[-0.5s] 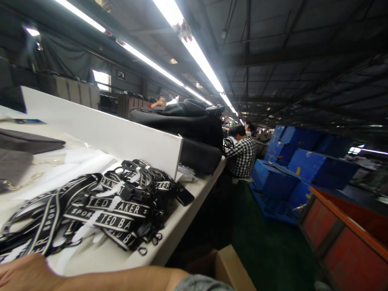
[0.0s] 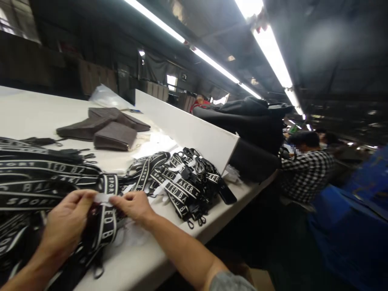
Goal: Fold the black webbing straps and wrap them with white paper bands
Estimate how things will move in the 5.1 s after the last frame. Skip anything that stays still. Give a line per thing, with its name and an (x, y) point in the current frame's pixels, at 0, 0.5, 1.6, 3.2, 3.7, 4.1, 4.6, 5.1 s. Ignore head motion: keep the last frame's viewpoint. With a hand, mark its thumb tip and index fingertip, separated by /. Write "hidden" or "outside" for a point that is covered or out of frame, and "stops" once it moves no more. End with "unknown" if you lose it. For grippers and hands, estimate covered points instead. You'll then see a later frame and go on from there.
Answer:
folded black strap with white band: (107, 209) (176, 157) hidden hidden hidden hidden hidden hidden
black lettered webbing strap: hidden hidden (97, 240) hidden (43, 182) (25, 198) (46, 198) (108, 193)
left hand: (96, 189)/(95, 196) (85, 187)/(86, 191) (91, 190)/(90, 196) unknown
right hand: (108, 198)/(116, 208) (175, 153)/(173, 156) (125, 216)/(126, 205) unknown

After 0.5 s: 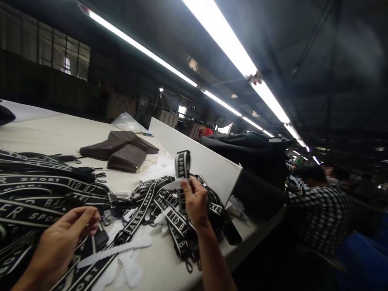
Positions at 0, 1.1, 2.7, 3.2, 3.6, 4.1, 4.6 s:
black lettered webbing strap: hidden (90, 273) hidden (68, 200) (49, 214) (63, 217) (114, 217)
right hand: (183, 181)/(181, 183) (123, 246)/(126, 233) unknown

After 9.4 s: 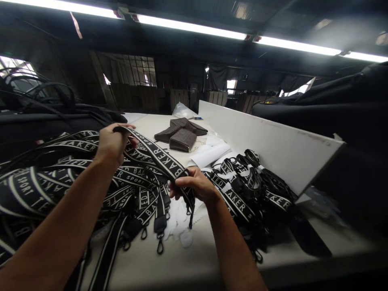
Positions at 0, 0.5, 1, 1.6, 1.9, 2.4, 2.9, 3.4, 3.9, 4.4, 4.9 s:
black lettered webbing strap: (161, 160) (191, 170) (174, 185) (161, 183) (156, 184) (165, 183) (172, 182) (176, 183) (175, 179) (178, 183) (169, 173)
left hand: (134, 130)/(134, 128) (165, 184)/(168, 156) (177, 184)/(178, 172) (161, 174)/(170, 174) (151, 169)/(160, 167) (159, 172)/(166, 164) (175, 186)/(179, 183) (174, 203)/(180, 193) (176, 188)/(173, 195) (174, 183)/(177, 190) (168, 179)/(170, 178)
right hand: (175, 180)/(173, 185) (195, 168)/(193, 170) (171, 168)/(171, 168) (156, 176)/(159, 173) (157, 178)/(155, 174) (151, 191)/(158, 184) (168, 172)/(169, 170) (173, 172)/(179, 164) (172, 169)/(179, 165) (183, 164)/(187, 163) (186, 187)/(189, 182)

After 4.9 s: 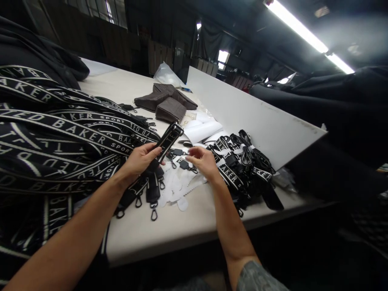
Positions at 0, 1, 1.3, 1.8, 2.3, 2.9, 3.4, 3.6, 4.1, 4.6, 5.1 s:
black lettered webbing strap: (165, 144) (159, 141) (155, 135) (171, 147) (172, 149) (170, 150) (166, 153) (166, 160) (167, 164) (167, 166) (165, 169)
white paper band: hidden (191, 189) (191, 163) (176, 156) (168, 145) (167, 148) (163, 148) (166, 152) (170, 154) (171, 154) (169, 157)
left hand: (166, 149)/(165, 149) (162, 145)/(162, 146) (156, 139)/(158, 140) (169, 149)/(170, 149) (172, 151)/(171, 149) (171, 151)/(169, 150) (168, 154)/(167, 156) (170, 159)/(170, 160) (171, 163)/(174, 162) (169, 156)/(169, 159) (169, 157)/(169, 160)
right hand: (184, 160)/(186, 154) (196, 196)/(194, 194) (190, 167)/(191, 168) (176, 148)/(179, 148) (177, 151)/(177, 149) (179, 153)/(178, 153) (167, 161)/(168, 153) (170, 158)/(168, 159) (172, 156)/(170, 157) (170, 158)/(170, 157) (168, 158)/(171, 161)

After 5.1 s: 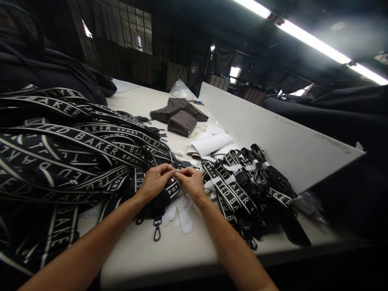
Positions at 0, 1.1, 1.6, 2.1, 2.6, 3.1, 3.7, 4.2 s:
black lettered webbing strap: (172, 184) (174, 187) (171, 181) (168, 180) (170, 181) (238, 145) (239, 173) hidden
white paper band: (176, 171) (177, 175) (173, 174) (168, 170) (170, 169) (238, 153) hidden hidden
left hand: (176, 171)/(176, 174) (177, 172)/(177, 173) (172, 167)/(170, 173) (168, 161)/(165, 165) (171, 160)/(167, 164) (161, 156)/(159, 156) (161, 156)/(161, 160) (159, 155)/(163, 159)
right hand: (175, 173)/(178, 175) (176, 174)/(179, 178) (178, 169)/(179, 176) (173, 169)/(175, 181) (174, 168)/(176, 174) (234, 146)/(237, 137) (229, 158)/(230, 156) (101, 162)/(114, 156)

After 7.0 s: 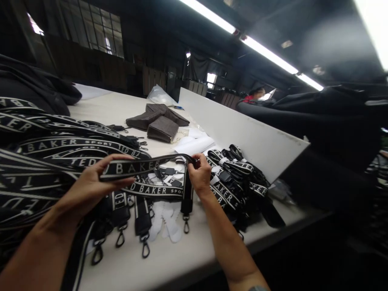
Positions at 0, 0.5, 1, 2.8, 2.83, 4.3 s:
black lettered webbing strap: (152, 164) (187, 182) (125, 172) (160, 195) (161, 198) (155, 197)
left hand: (134, 180)/(131, 160) (154, 221)/(154, 222) (82, 155)/(84, 152) (131, 177)/(136, 171) (127, 180)/(133, 173) (108, 176)/(111, 163)
right hand: (190, 162)/(190, 159) (207, 154)/(209, 158) (168, 182)/(159, 171) (192, 195)/(190, 192) (193, 193)/(190, 190) (205, 211)/(189, 198)

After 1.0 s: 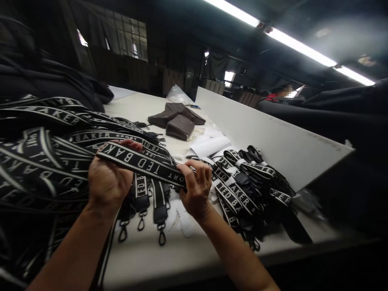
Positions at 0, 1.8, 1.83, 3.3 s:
black lettered webbing strap: (149, 165) (176, 190) (177, 193) (172, 191)
left hand: (115, 146)/(117, 144) (152, 170)/(156, 165) (148, 172)/(154, 166) (133, 167)/(136, 156)
right hand: (186, 178)/(178, 166) (207, 193)/(205, 190) (207, 192)/(205, 188) (219, 211)/(204, 196)

